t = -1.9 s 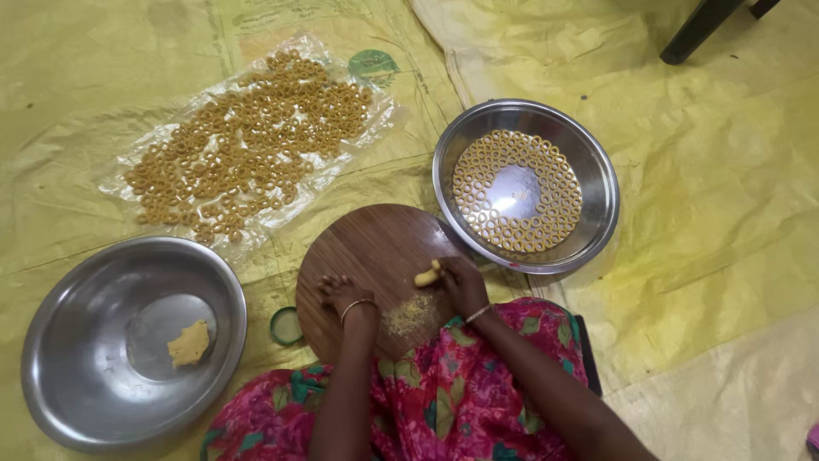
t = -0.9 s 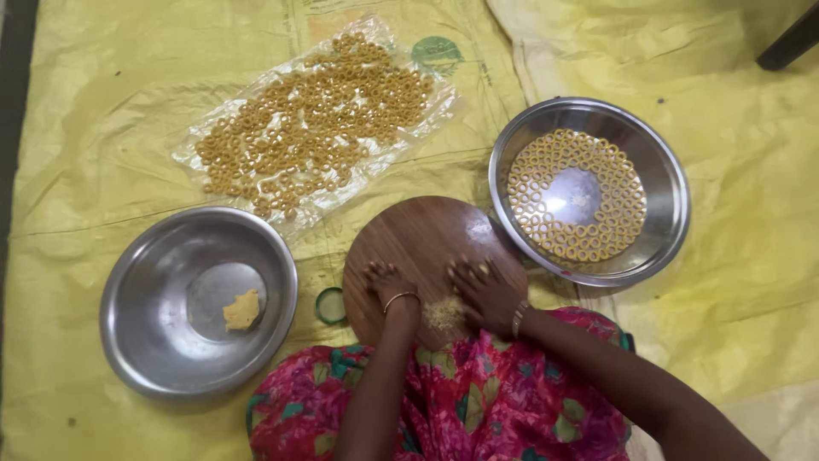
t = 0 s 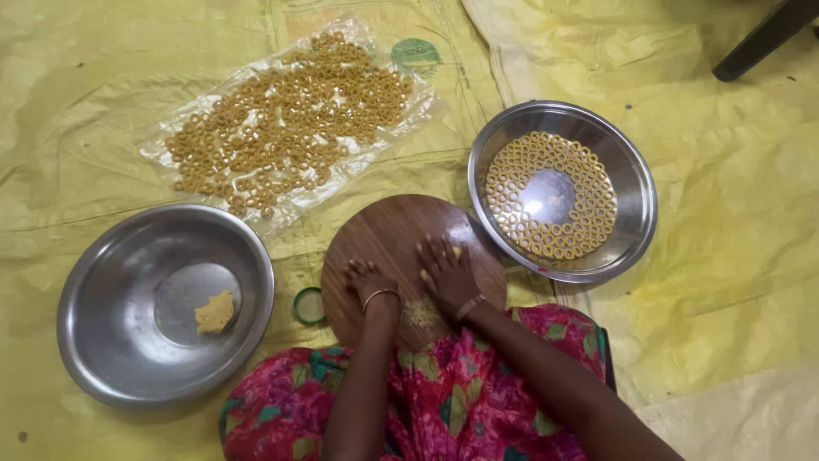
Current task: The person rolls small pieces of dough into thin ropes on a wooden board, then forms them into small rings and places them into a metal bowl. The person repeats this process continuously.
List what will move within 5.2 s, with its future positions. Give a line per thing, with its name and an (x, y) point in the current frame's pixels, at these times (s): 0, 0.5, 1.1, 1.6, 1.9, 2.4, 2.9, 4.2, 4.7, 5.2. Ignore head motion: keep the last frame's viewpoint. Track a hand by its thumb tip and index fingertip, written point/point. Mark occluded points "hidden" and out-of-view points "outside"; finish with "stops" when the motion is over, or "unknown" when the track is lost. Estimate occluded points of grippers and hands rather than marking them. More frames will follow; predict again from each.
small yellow dough piece: (438, 268) (435, 276) (431, 285) (416, 247) (410, 238) (423, 280) (425, 284) (424, 274) (427, 279) (384, 295)
left hand: (389, 278)/(368, 260) (382, 281)/(365, 264) (379, 288)/(358, 266) (379, 280)/(362, 264) (379, 275)/(360, 262) (367, 273)/(355, 257) (357, 305)/(342, 284) (473, 371)/(465, 373) (423, 366)/(427, 347) (384, 289)/(378, 279)
right hand: (422, 274)/(419, 244) (401, 254)/(389, 224) (442, 299)/(443, 263) (422, 230)/(421, 201) (414, 217)/(417, 187) (444, 291)/(437, 267) (432, 305)/(435, 267) (429, 295)/(433, 248) (439, 285)/(445, 268) (405, 298)/(401, 285)

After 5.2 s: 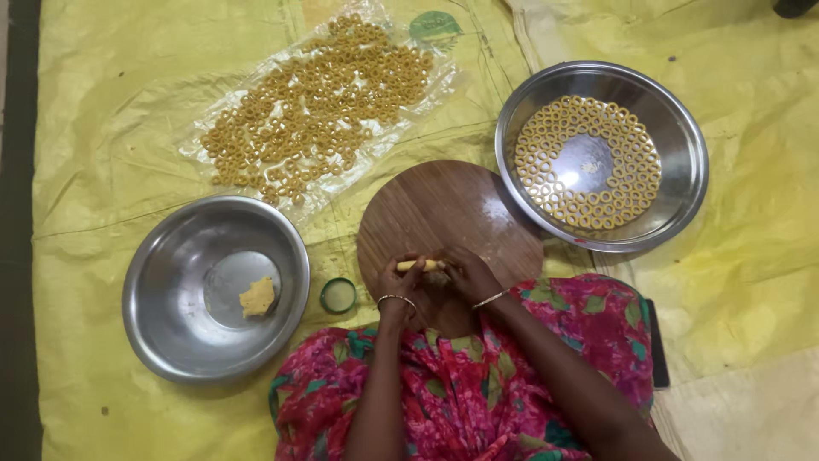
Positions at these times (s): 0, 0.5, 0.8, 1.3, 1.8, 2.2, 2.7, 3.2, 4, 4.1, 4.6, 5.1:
small yellow dough piece: (421, 265) (428, 262) (427, 267) (432, 253) (463, 249) (451, 241) (469, 238) (485, 234) (483, 233) (484, 237) (468, 232) (484, 234)
short yellow dough rope: hidden hidden hidden (419, 277) (286, 265) (275, 289) stops
left hand: (421, 260)/(415, 251) (420, 261)/(416, 258) (426, 266)/(425, 260) (417, 259)/(416, 255) (293, 267)/(280, 252) (334, 258)/(319, 241) (404, 270)/(402, 249) (440, 299)/(393, 250) (427, 257)/(405, 242) (427, 257)/(405, 244) (425, 270)/(404, 247) (427, 266)/(403, 245)
right hand: (441, 266)/(436, 254) (438, 265)/(434, 252) (432, 277)/(424, 263) (439, 251)/(433, 247) (470, 239)/(459, 237) (456, 245)/(448, 227) (484, 226)/(459, 226) (496, 232)/(483, 228) (482, 232)/(479, 227) (484, 226)/(480, 226) (476, 232)/(466, 218) (481, 232)/(479, 225)

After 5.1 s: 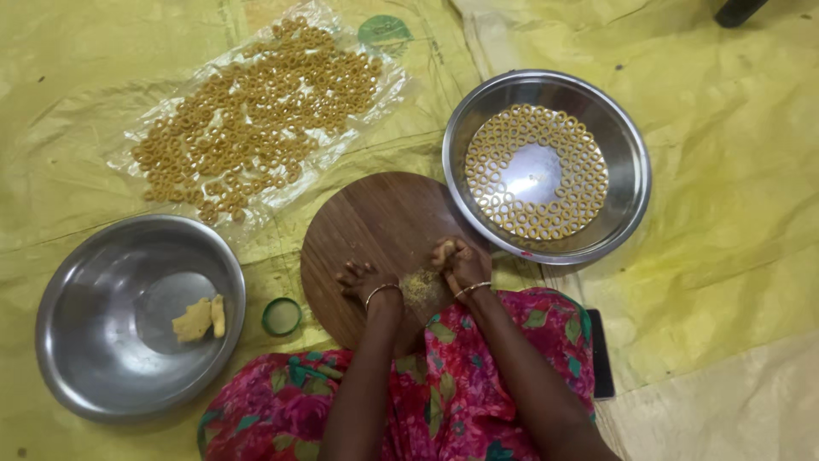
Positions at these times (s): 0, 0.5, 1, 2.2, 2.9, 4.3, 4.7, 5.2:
small yellow dough piece: (444, 252) (435, 245) (448, 251) (443, 248) (435, 265) (428, 266) (445, 261) (427, 248)
left hand: (387, 284)/(363, 262) (388, 275)/(365, 263) (386, 280)/(363, 262) (386, 294)/(376, 266) (491, 340)/(479, 335) (353, 286)/(330, 267) (350, 288)/(329, 269) (357, 284)/(334, 267)
right hand: (442, 250)/(439, 243) (432, 260)/(432, 231) (447, 240)/(441, 242) (451, 252)/(449, 236) (442, 266)/(430, 253) (434, 270)/(430, 248) (444, 260)/(440, 255) (436, 257)/(430, 233)

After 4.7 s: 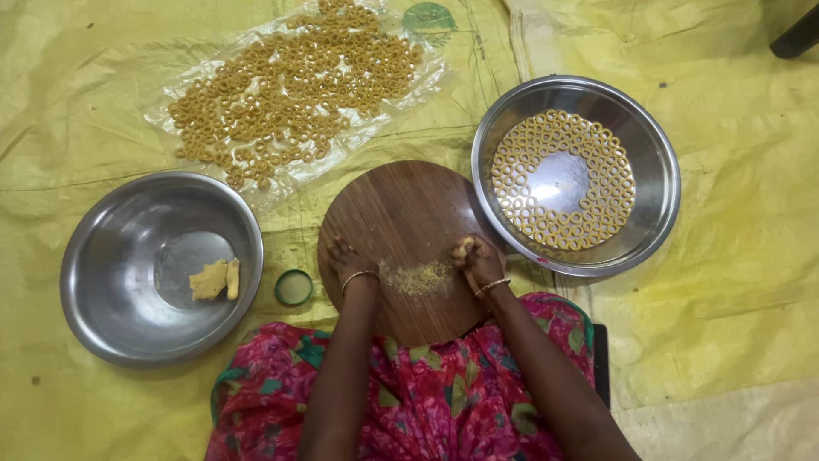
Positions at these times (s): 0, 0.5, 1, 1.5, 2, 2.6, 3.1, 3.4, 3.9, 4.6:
small yellow dough piece: (463, 248) (449, 233) (455, 236) (460, 232) (478, 236) (462, 230) (446, 232) (456, 232) (457, 231) (466, 232)
left hand: (364, 264)/(346, 243) (372, 261)/(351, 241) (378, 254)/(353, 240) (375, 250)/(352, 237) (372, 260)/(351, 239) (365, 271)/(350, 243) (371, 270)/(349, 244) (370, 269)/(351, 244) (371, 255)/(349, 241) (360, 258)/(362, 225)
right hand: (462, 248)/(459, 242) (458, 242)/(454, 219) (462, 239)/(456, 222) (461, 238)/(454, 222) (476, 232)/(475, 225) (472, 229)/(461, 224) (464, 226)/(445, 222) (456, 237)/(452, 220) (464, 232)/(458, 221) (463, 234)/(463, 220)

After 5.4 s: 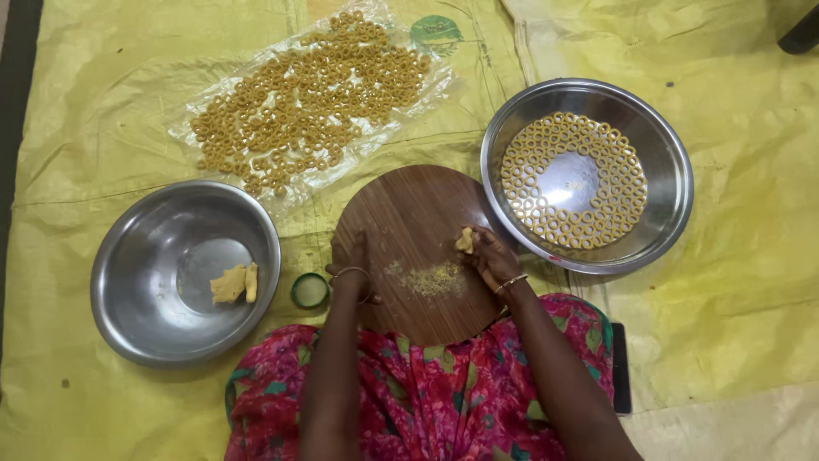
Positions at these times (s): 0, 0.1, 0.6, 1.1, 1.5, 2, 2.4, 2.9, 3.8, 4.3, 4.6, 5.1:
left hand: (385, 252)/(332, 239) (381, 305)/(357, 231) (382, 291)/(362, 244) (386, 266)/(362, 247) (387, 260)/(364, 244) (387, 265)/(363, 245) (383, 269)/(361, 247) (383, 274)/(359, 248) (381, 261)/(357, 246) (377, 267)/(356, 247) stops

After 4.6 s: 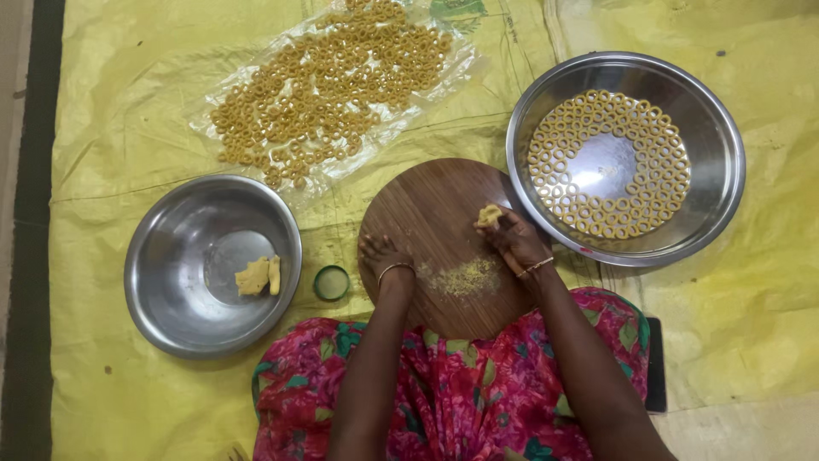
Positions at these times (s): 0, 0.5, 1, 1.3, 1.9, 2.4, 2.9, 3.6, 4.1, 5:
small yellow dough piece: (488, 216) (504, 225) (484, 221) (501, 227) (506, 222) (503, 226) (492, 222) (496, 218) (512, 227) (496, 222)
left hand: (406, 252)/(381, 234) (402, 254)/(380, 232) (404, 245)/(380, 232) (405, 251)/(381, 234) (406, 251)/(382, 233) (408, 257)/(382, 233) (407, 250)/(384, 234) (407, 252)/(384, 233) (409, 268)/(385, 234) (412, 255)/(388, 234)
right hand: (492, 226)/(489, 205) (500, 224)/(502, 209) (489, 227)/(487, 208) (499, 234)/(499, 218) (494, 220)/(494, 216) (500, 211)/(497, 210) (495, 222)/(490, 210) (491, 232)/(492, 206) (503, 216)/(507, 215) (503, 225)/(497, 212)

